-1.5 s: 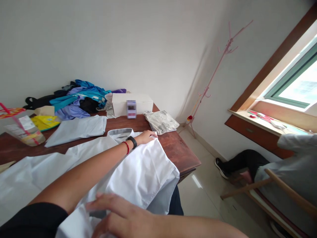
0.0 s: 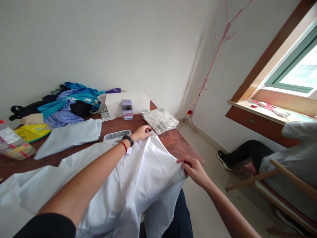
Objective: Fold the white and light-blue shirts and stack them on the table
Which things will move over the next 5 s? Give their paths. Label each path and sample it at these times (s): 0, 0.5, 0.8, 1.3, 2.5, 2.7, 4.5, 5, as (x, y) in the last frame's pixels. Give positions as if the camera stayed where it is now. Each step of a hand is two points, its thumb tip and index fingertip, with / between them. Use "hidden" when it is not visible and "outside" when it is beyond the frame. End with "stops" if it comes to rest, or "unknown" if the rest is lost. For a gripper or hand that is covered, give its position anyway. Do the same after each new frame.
white long-sleeved collared shirt: (119, 185) (121, 176) (125, 175) (121, 171) (117, 184) (118, 180) (118, 187) (121, 186)
left hand: (153, 136)/(152, 131) (152, 123)/(151, 126) (147, 118)/(148, 117) (155, 212)/(147, 198) (127, 196)/(136, 189) (129, 195)/(135, 192) outside/(0, 228) outside
right hand: (181, 164)/(176, 164) (176, 155)/(176, 155) (175, 140)/(174, 141) (174, 144)/(174, 146) (158, 149)/(155, 144) (143, 151)/(141, 141) (141, 151)/(138, 145) (140, 154)/(137, 147)

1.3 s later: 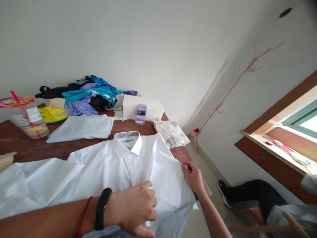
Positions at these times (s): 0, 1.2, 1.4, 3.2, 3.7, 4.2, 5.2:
white long-sleeved collared shirt: (124, 178) (119, 192) (120, 188) (118, 196) (118, 194) (106, 237) (123, 211)
left hand: outside/(147, 220) (128, 211)/(138, 205) (131, 212)/(137, 209) (10, 232)/outside outside outside/(11, 208) (96, 165)/(103, 158)
right hand: (183, 164)/(181, 165) (167, 165)/(164, 159) (150, 162)/(149, 150) (148, 162)/(145, 155) (146, 165)/(144, 155) (141, 170)/(139, 160) (188, 195)/(181, 187)

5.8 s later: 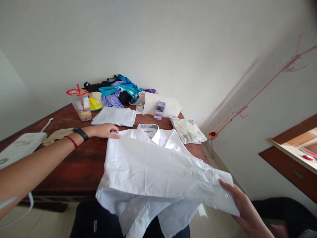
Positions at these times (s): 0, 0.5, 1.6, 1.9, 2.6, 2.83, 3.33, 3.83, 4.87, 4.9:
white long-sleeved collared shirt: (149, 173) (150, 173) (142, 178) (141, 178) (140, 178) (140, 177) (147, 176) (147, 179) (148, 176) (148, 175)
left hand: (121, 138)/(116, 137) (116, 137)/(113, 132) (89, 192)/(92, 187) (90, 195)/(91, 191) (76, 196)/(84, 185) (100, 156)/(101, 147) (121, 170)/(127, 154) (121, 171)/(125, 153) (116, 136)/(111, 134) (116, 136)/(111, 135)
right hand: (217, 179)/(211, 177) (209, 184)/(207, 183) (110, 137)/(116, 138) (105, 138)/(113, 138) (112, 131)/(112, 131) (138, 134)/(139, 136) (182, 174)/(181, 167) (188, 175)/(189, 179) (169, 132)/(171, 129) (169, 132)/(171, 129)

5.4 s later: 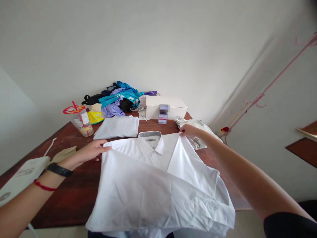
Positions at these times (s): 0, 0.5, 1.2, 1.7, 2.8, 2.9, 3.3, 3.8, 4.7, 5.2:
white long-sleeved collared shirt: (158, 187) (145, 172) (146, 176) (145, 181) (146, 184) (143, 183) (144, 177) (148, 183) (148, 173) (145, 168)
left hand: (114, 148)/(108, 150) (104, 123)/(100, 125) (136, 201)/(144, 177) outside/(131, 205) (149, 235)/(166, 222) (167, 229)/(181, 219) (191, 190)/(193, 173) (189, 187)/(191, 172) (171, 125)/(169, 122) (170, 122)/(168, 122)
right hand: (182, 135)/(181, 136) (172, 118)/(171, 118) (170, 133)/(168, 131) (181, 176)/(177, 164) (202, 211)/(201, 206) (202, 221)/(200, 219) (200, 236)/(201, 233) (229, 233)/outside unknown

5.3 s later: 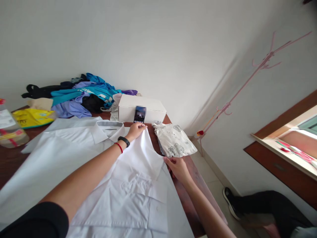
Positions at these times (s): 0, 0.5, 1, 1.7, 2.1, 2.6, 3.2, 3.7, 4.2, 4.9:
white long-sleeved collared shirt: (106, 188) (104, 187) (104, 186) (103, 186) (102, 187) (103, 187) (105, 182) (105, 182) (105, 182) (102, 187)
left hand: (146, 126)/(145, 128) (147, 130)/(146, 132) (145, 134)/(146, 136) (147, 138)/(145, 132) (147, 139)/(145, 133) (147, 139)/(145, 133) (142, 126)/(140, 123) (142, 126)/(140, 124) (141, 126)/(141, 127) (145, 196)/(151, 178)

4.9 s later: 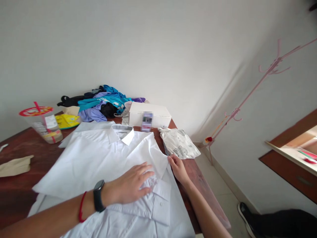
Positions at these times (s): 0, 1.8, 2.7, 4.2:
white long-sleeved collared shirt: (116, 177) (99, 214) (94, 214) (95, 206)
left hand: (151, 188)/(156, 174) (131, 155)/(131, 154) (130, 169)/(127, 153) (141, 170)/(146, 160)
right hand: (168, 156)/(170, 163) outside outside (127, 231)/(128, 199)

